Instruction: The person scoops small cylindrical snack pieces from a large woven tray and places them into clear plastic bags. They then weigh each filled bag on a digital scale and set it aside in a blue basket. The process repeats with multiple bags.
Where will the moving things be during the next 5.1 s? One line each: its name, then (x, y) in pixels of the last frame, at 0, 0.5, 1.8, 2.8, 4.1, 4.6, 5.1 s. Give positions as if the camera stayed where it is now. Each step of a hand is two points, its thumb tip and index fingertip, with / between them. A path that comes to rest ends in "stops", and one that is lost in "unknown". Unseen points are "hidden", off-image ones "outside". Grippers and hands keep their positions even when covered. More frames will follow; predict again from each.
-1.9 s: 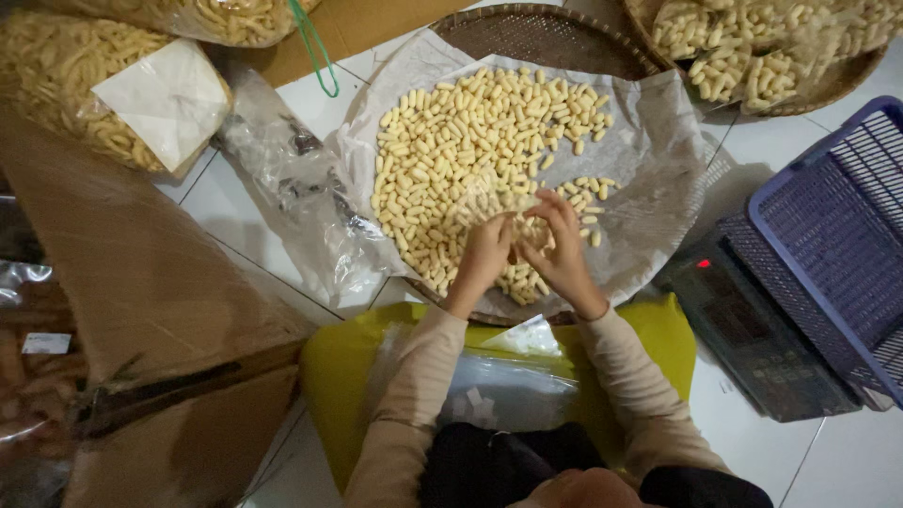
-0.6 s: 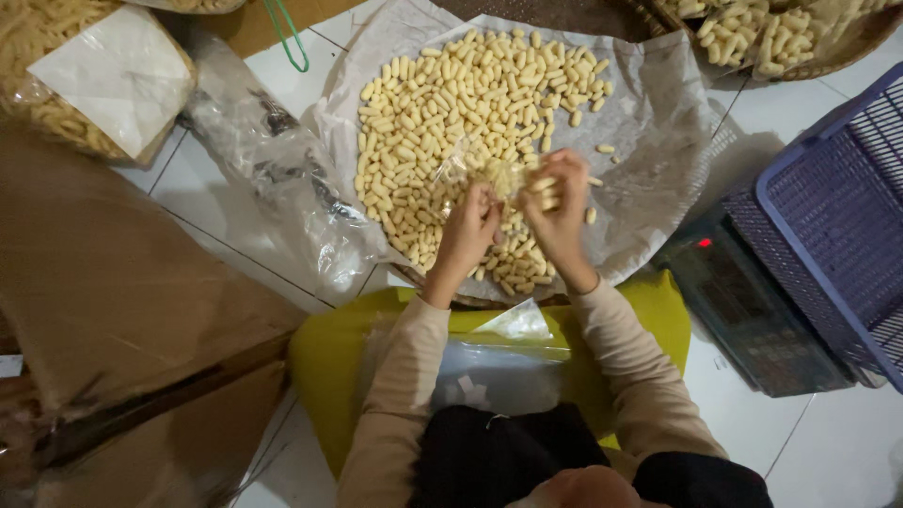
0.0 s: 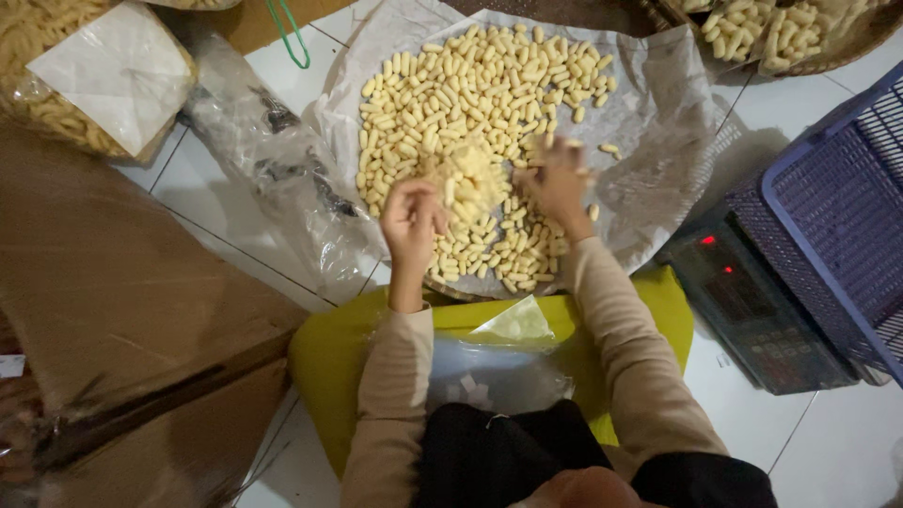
small clear plastic bag: (468, 183) (462, 194) (492, 195) (492, 197) (461, 169) (449, 186) (460, 185)
left hand: (429, 191)/(435, 189) (433, 187)/(438, 182) (472, 198)/(478, 180) (455, 195)/(467, 183) (456, 201)/(456, 162) (453, 212)/(436, 185) (440, 198)/(429, 195)
right hand: (516, 170)/(539, 132) (472, 241)/(471, 226) (494, 282)/(494, 242) (521, 165)/(519, 134) (456, 174)/(461, 142) (521, 219)/(522, 197) (480, 233)/(474, 215)

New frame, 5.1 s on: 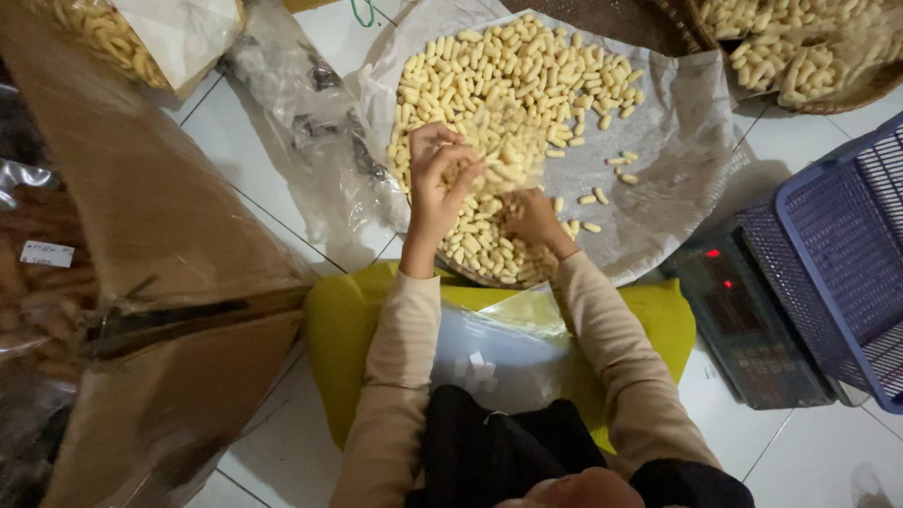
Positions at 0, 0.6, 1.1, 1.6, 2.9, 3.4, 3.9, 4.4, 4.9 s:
small clear plastic bag: (505, 152) (520, 157) (484, 128) (500, 136) (524, 190) (855, 219) outside outside outside
left hand: (484, 163)/(474, 158) (507, 186)/(504, 171) (474, 153)/(465, 149) (502, 171)/(495, 159) (554, 226)/(560, 217) (471, 240)/(468, 219) (488, 236)/(482, 213) stops
right hand: (502, 216)/(499, 198) (518, 171)/(523, 134) (467, 246)/(466, 199) (519, 206)/(514, 181) (579, 198)/(577, 192) (892, 307)/outside outside (582, 234)/(588, 221) (561, 253)/(561, 235)

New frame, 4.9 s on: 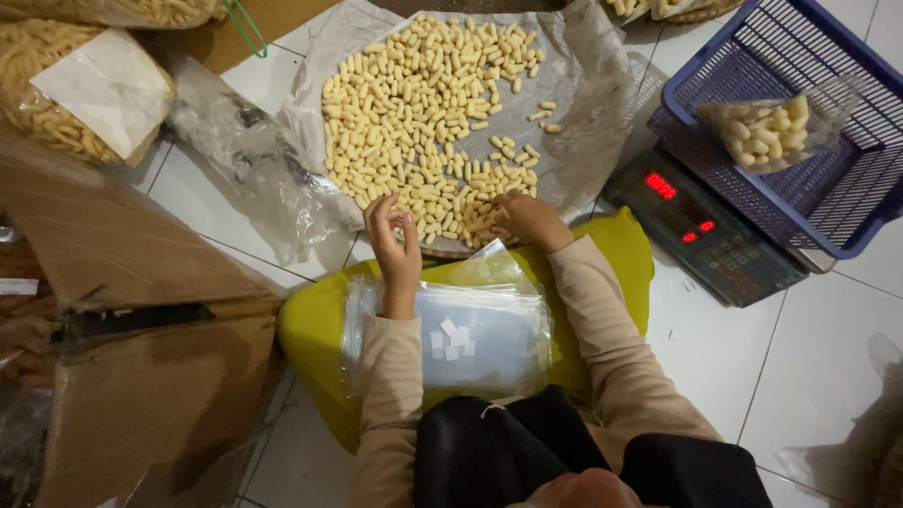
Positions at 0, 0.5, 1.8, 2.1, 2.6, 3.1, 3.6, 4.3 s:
right hand: (498, 217)/(495, 202) (779, 128)/(782, 121) (497, 200)/(481, 185) (497, 196)/(493, 171) (778, 137)/(771, 122) (729, 98)/(771, 103) (574, 142)/(556, 153) (510, 197)/(513, 181)

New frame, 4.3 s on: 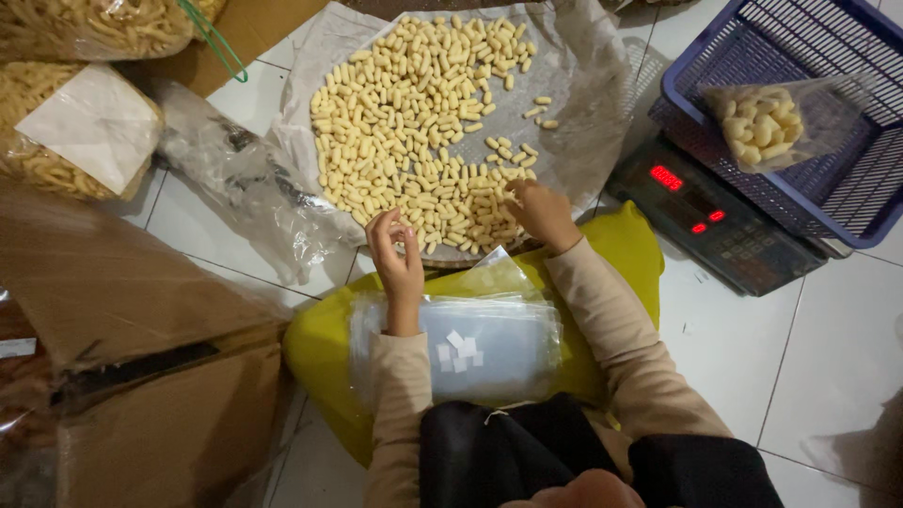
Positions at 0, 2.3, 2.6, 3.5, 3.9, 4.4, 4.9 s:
small clear plastic bag: hidden (456, 309) (460, 306) (463, 337) (436, 226) (440, 201) (467, 216)
left hand: (408, 229)/(396, 210) (405, 306)/(399, 301) (404, 302)/(396, 296) (414, 317)/(410, 314) (288, 296)/(283, 291) (353, 193)/(315, 188) (453, 201)/(456, 176)

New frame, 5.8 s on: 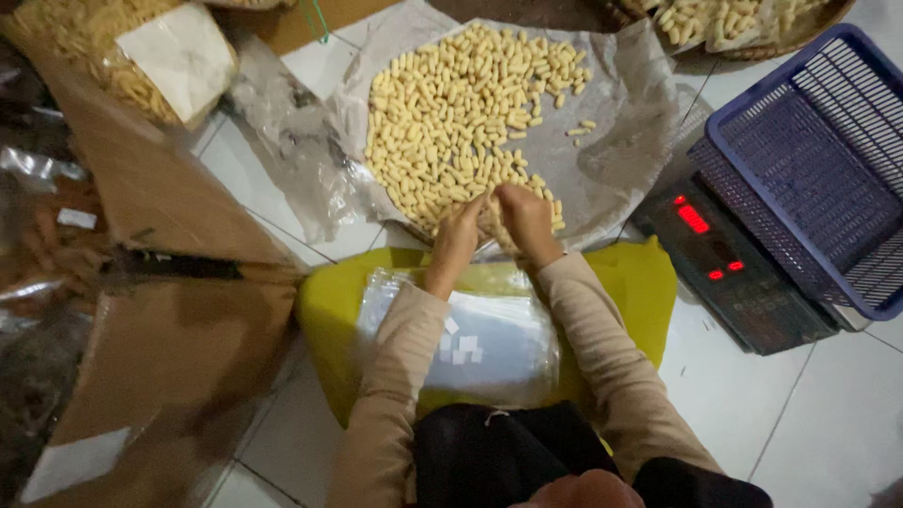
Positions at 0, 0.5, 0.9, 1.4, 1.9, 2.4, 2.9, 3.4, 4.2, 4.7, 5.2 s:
small clear plastic bag: (491, 226) (491, 224) (492, 227) (486, 229) (486, 230) (488, 227) (495, 214) (513, 200) (507, 176) (454, 180) (428, 173)
left hand: (466, 217)/(483, 194) (472, 204)/(481, 192) (474, 214)/(481, 194) (469, 207)/(478, 191) (475, 212)/(484, 200) (475, 215)/(482, 203) (479, 210)/(488, 192) (492, 219)/(498, 205) (486, 223)/(487, 199) (468, 211)/(478, 199) (423, 198)/(431, 191)
right hand: (502, 198)/(496, 194) (500, 193)/(500, 186) (508, 184)/(508, 188) (491, 212)/(494, 209) (496, 207)/(491, 204) (494, 208)/(493, 205) (505, 195)/(520, 189) (498, 209)/(503, 213) (495, 231)/(501, 237) (474, 239)/(471, 219) (480, 235)/(473, 222)

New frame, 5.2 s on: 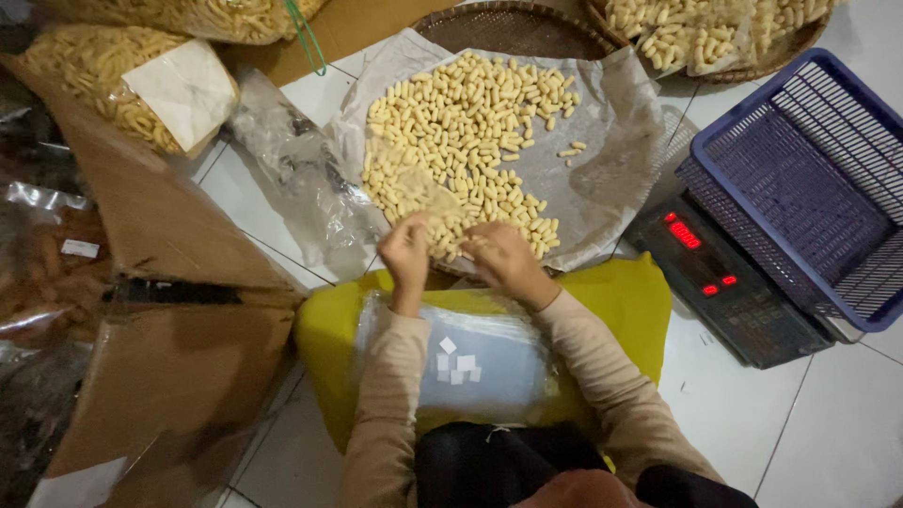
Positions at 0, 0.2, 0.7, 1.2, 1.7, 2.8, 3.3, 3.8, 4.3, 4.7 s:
small clear plastic bag: (420, 195) (404, 188) (407, 165) (398, 167) (385, 164) (384, 161) (382, 164) (383, 163) (383, 165) (414, 175)
left hand: (416, 219)/(424, 212) (380, 197)/(384, 188) (382, 177)/(387, 166) (377, 179)/(379, 164) (360, 182)/(360, 167) (360, 182)/(363, 168) (359, 183)/(363, 170) (360, 184)/(362, 171) (356, 188)/(361, 176) (398, 179)/(401, 171)
right hand: (473, 254)/(466, 241) (552, 178)/(553, 158) (473, 191)/(473, 169) (510, 182)/(516, 172) (480, 196)/(476, 184) (473, 170)/(477, 167) (475, 182)/(478, 174) (473, 180)/(470, 173) (507, 89)/(527, 66) (515, 172)/(502, 154)

